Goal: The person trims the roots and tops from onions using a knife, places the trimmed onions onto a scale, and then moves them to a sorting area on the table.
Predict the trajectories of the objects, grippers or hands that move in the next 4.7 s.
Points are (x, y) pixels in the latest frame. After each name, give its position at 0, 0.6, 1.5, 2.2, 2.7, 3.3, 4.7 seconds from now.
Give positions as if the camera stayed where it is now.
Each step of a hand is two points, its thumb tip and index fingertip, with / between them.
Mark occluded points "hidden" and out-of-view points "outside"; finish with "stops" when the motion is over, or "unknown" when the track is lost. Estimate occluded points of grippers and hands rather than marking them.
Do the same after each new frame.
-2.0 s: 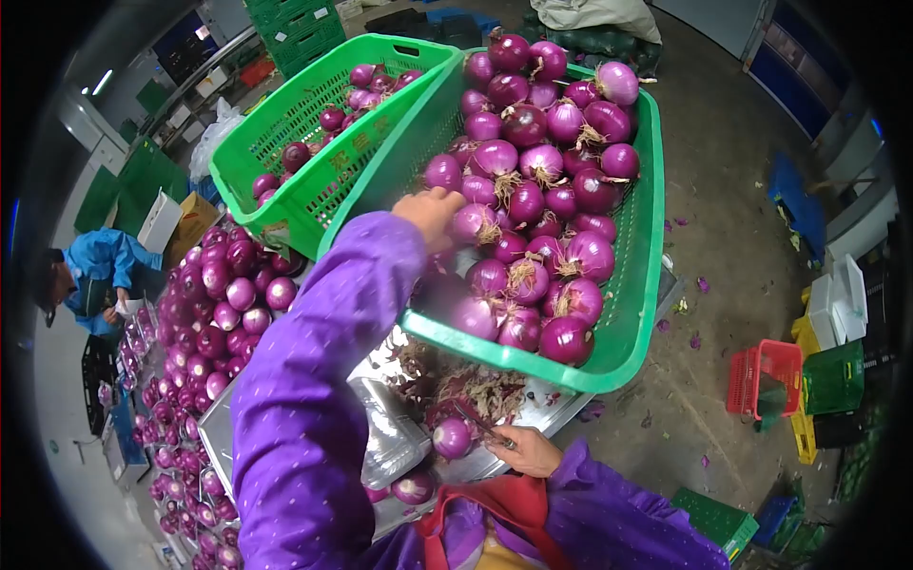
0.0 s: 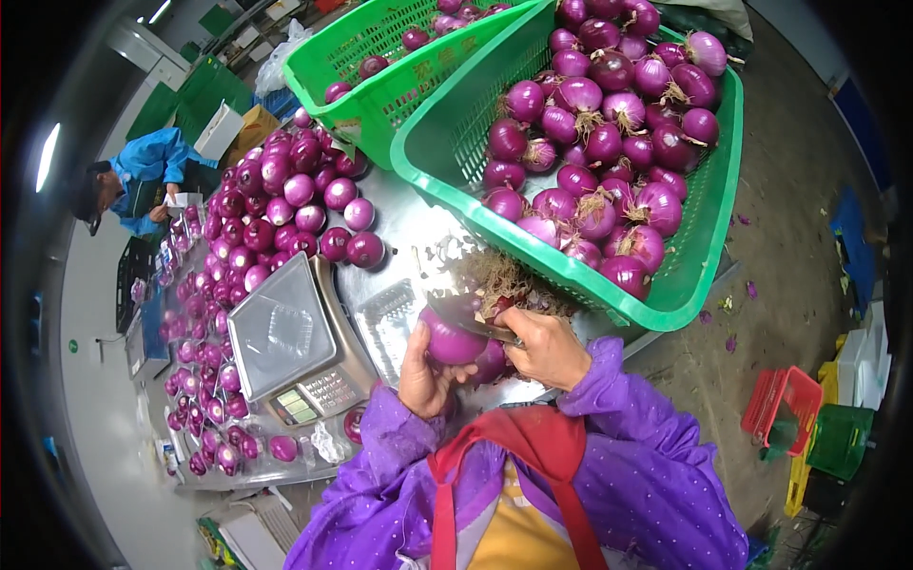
curved knife: (474, 325) (505, 315) (482, 341) (488, 337) (528, 323) (519, 302) (511, 368)
red onion: (452, 335) (465, 352) (462, 355) (480, 361) (458, 359) (437, 344) hidden
left hand: (416, 323)/(447, 313) (420, 322)/(482, 331) (447, 349)/(463, 327) (470, 350)/(488, 336) (461, 374)/(460, 333) (465, 363)/(422, 315) (350, 229)/(337, 182)
right hand: (509, 344)/(505, 324) (521, 338)/(518, 326) (509, 347)/(507, 327) (518, 354)/(514, 336) (524, 344)/(522, 329) (496, 351)/(497, 342) (509, 380)/(516, 373)

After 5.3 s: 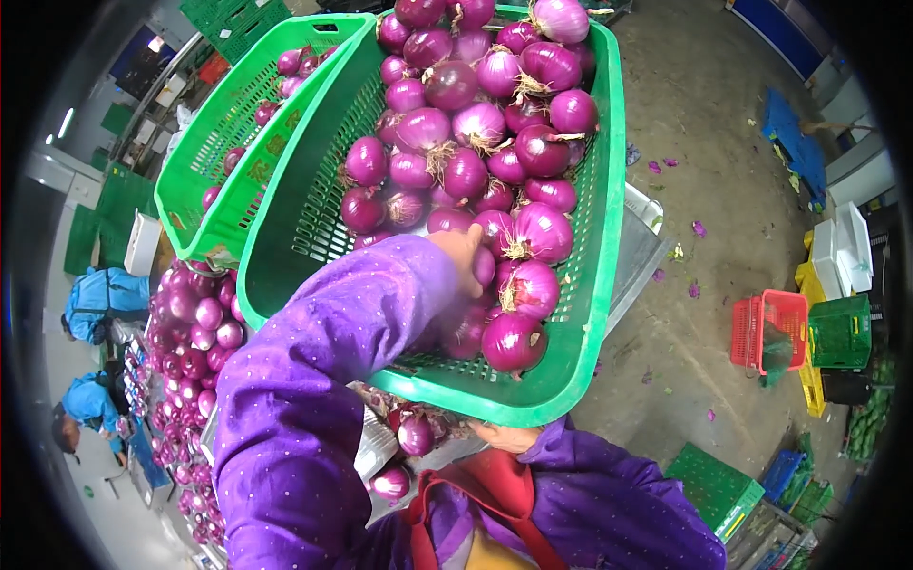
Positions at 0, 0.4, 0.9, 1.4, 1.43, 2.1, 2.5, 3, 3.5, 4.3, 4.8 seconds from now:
curved knife: (418, 432) (395, 432) (360, 430) (381, 431) (382, 432) (387, 413) (403, 398) (384, 433) (427, 416) (408, 436) (474, 396)
red onion: (478, 266) (332, 368) (345, 455) (367, 451) (370, 450) (382, 447) (368, 456) (379, 463) (382, 467) (378, 462) (271, 477)
left hand: (475, 293)/(466, 241) (362, 422)/(319, 298) (375, 477)/(318, 424) (323, 444)/(368, 421) (325, 441)/(372, 420) (348, 453)/(391, 434) (374, 469)/(352, 427) (382, 471)/(371, 431) (394, 484)/(373, 434) (408, 476)/(349, 438) (297, 474)/(252, 465)
right hand: (470, 426)/(464, 403) (467, 431)/(467, 421) (401, 438)/(393, 426) (420, 439)/(412, 428) (419, 439)/(410, 427) (395, 459)/(378, 416) (403, 435)/(404, 433) (422, 440)/(417, 427) (444, 433)/(441, 419) (394, 451)/(392, 433) (478, 404)/(477, 394)

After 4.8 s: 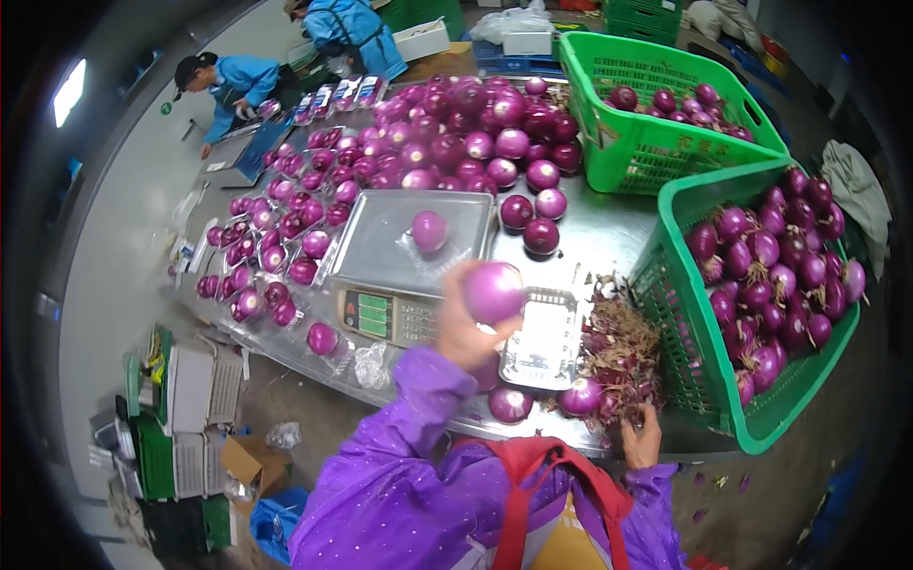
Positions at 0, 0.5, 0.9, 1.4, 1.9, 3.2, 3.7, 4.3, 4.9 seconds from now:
curved knife: (632, 409) (625, 408) (617, 406) (538, 311) (450, 216) (486, 214) (461, 217) (576, 256) (611, 297)
red onion: (428, 231) (428, 231) (428, 231) (428, 231) (435, 234) (451, 269) (339, 247) (303, 190) (289, 180)
red onion: (494, 292) (439, 243) (403, 201) (404, 209) (409, 216) (437, 229) (315, 218) (282, 182) (277, 177)
clear plastic tray: (434, 245) (434, 245) (434, 245) (434, 245) (433, 255) (452, 257) (331, 237) (295, 192) (283, 183)
left hand: (516, 317)/(477, 263) (456, 259)/(432, 227) (410, 187)/(389, 208) (413, 195)/(400, 210) (412, 210)/(405, 221) (434, 253)/(435, 244) (311, 248)/(306, 236) (282, 198)/(275, 198) (369, 173)/(366, 164)
right hand: (628, 417)/(634, 410) (619, 416)/(621, 414) (609, 415)/(613, 415) (467, 253)/(476, 222) (442, 248)/(461, 223) (476, 252)/(479, 240) (447, 250)/(452, 242) (556, 293)/(562, 291) (584, 332)/(587, 326)

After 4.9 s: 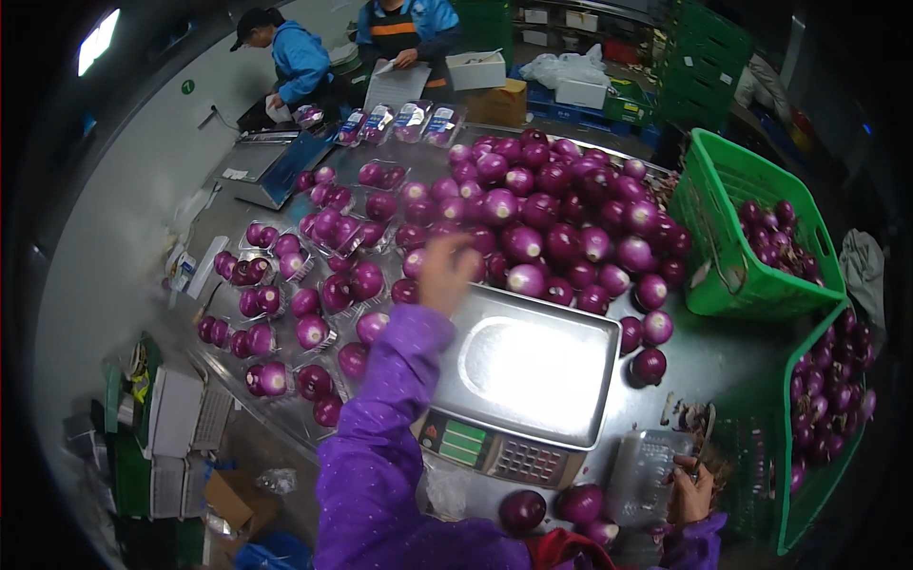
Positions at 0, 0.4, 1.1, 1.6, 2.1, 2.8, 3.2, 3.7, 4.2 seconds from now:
curved knife: (705, 439) (697, 484) (689, 507) (683, 511) hidden hidden (724, 475) (702, 476) (689, 496)
red onion: (796, 361) (796, 361) (796, 361) (796, 361) (796, 361) (825, 367) (720, 466) (698, 477) (683, 508)
clear plastic tray: (649, 477) (647, 473) (661, 490) (591, 396) hidden hidden (619, 430) stops
left hand: (474, 262)/(470, 247) (633, 521)/(646, 506) (641, 527)/(640, 520) (578, 411)/(574, 400) (776, 393)/(801, 370) (816, 401)/(832, 341) (733, 493)/(728, 433) (710, 500)/(707, 448) (695, 504)/(696, 481)
right hand: (677, 470)/(677, 461) (686, 490)/(684, 479) (678, 510)/(677, 499) (674, 514)/(674, 502) (651, 529)/(649, 516) (666, 528)/(665, 515) (721, 498)/(731, 483) (706, 503)/(713, 491) (703, 513)/(708, 500)

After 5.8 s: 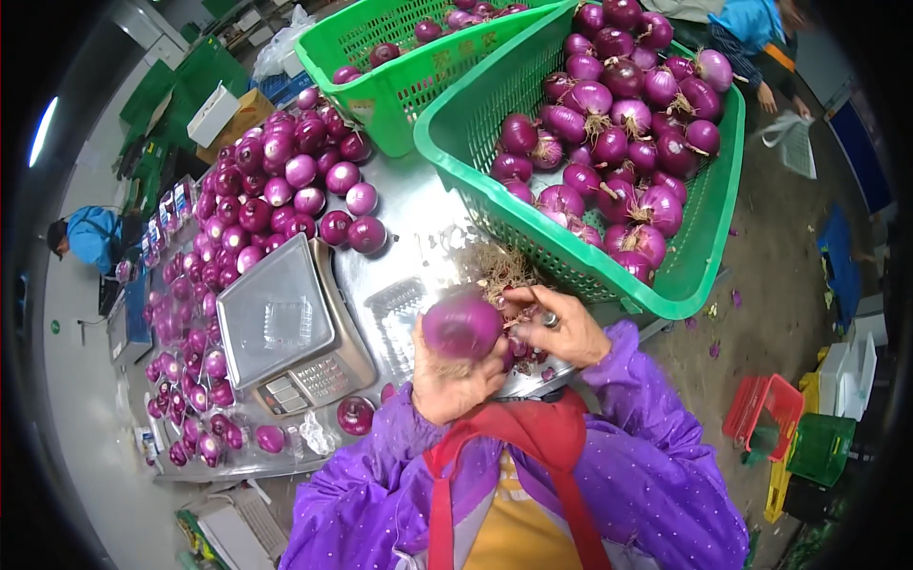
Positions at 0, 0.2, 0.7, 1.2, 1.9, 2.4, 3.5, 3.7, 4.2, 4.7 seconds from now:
curved knife: (536, 308) (523, 286) (476, 317) (505, 302) (482, 319) (520, 303) (535, 276) (522, 312) (542, 325) hidden
red onion: (462, 326) (475, 314) (458, 321) (465, 327) (457, 327) (460, 354) (336, 313) (257, 313) stops
left hand: (423, 321)/(493, 326) (425, 317)/(476, 311) (446, 328)/(453, 302) (468, 349)/(453, 303) (409, 314)/(466, 304) (417, 319)/(471, 313) (366, 333)/(308, 292) (284, 322)/(244, 300) (225, 283)/(199, 272) (585, 194)/(592, 156)
right hand: (521, 335)/(514, 297) (500, 337)/(497, 288) (513, 334)/(508, 317) (520, 324)/(519, 305) (516, 334)/(510, 314) (539, 321)/(534, 311) (520, 316)/(518, 316) (510, 329)/(509, 329) (523, 339)/(521, 339) (505, 372)/(503, 362)

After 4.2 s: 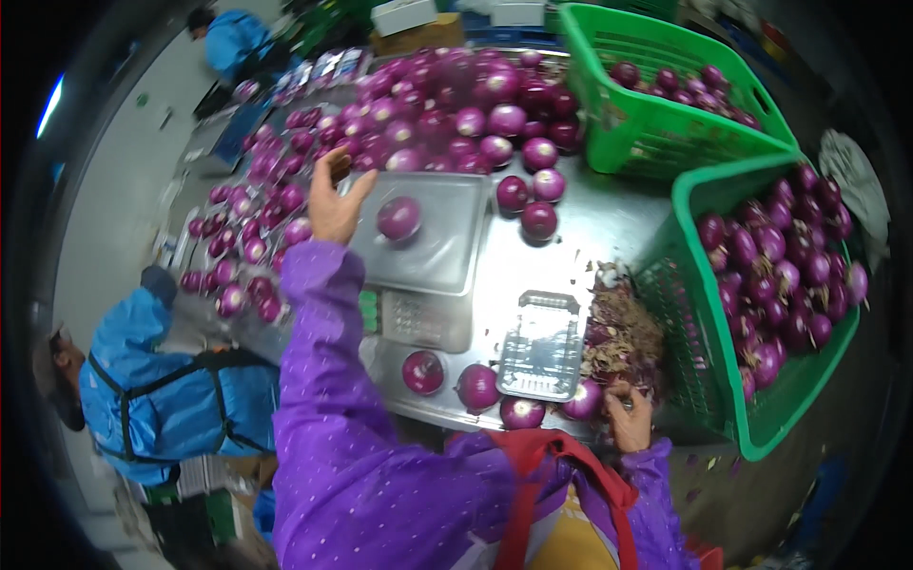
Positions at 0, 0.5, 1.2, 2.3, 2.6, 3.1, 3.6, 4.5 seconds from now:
curved knife: (626, 393) hidden hidden (611, 334) (604, 354) (639, 340) (597, 352) (598, 381)
dark red onion: (789, 322) (789, 322) (789, 315) (607, 347) (602, 365) (608, 356) (592, 351) (587, 396)
left hand: (379, 181)/(354, 152) (733, 317)/(749, 290) (779, 330)/(785, 288) (614, 380)/(587, 302) (606, 396)/(582, 319) (606, 395)/(593, 300) (604, 383)/(578, 315) (557, 357)/(602, 372)
right hand: (606, 396)/(602, 394) (573, 414)/(574, 404) (610, 411)/(615, 395) (618, 374)/(626, 364) (608, 382)/(616, 368) (612, 378)/(612, 341) (619, 382)/(625, 366) (616, 391)/(618, 375)

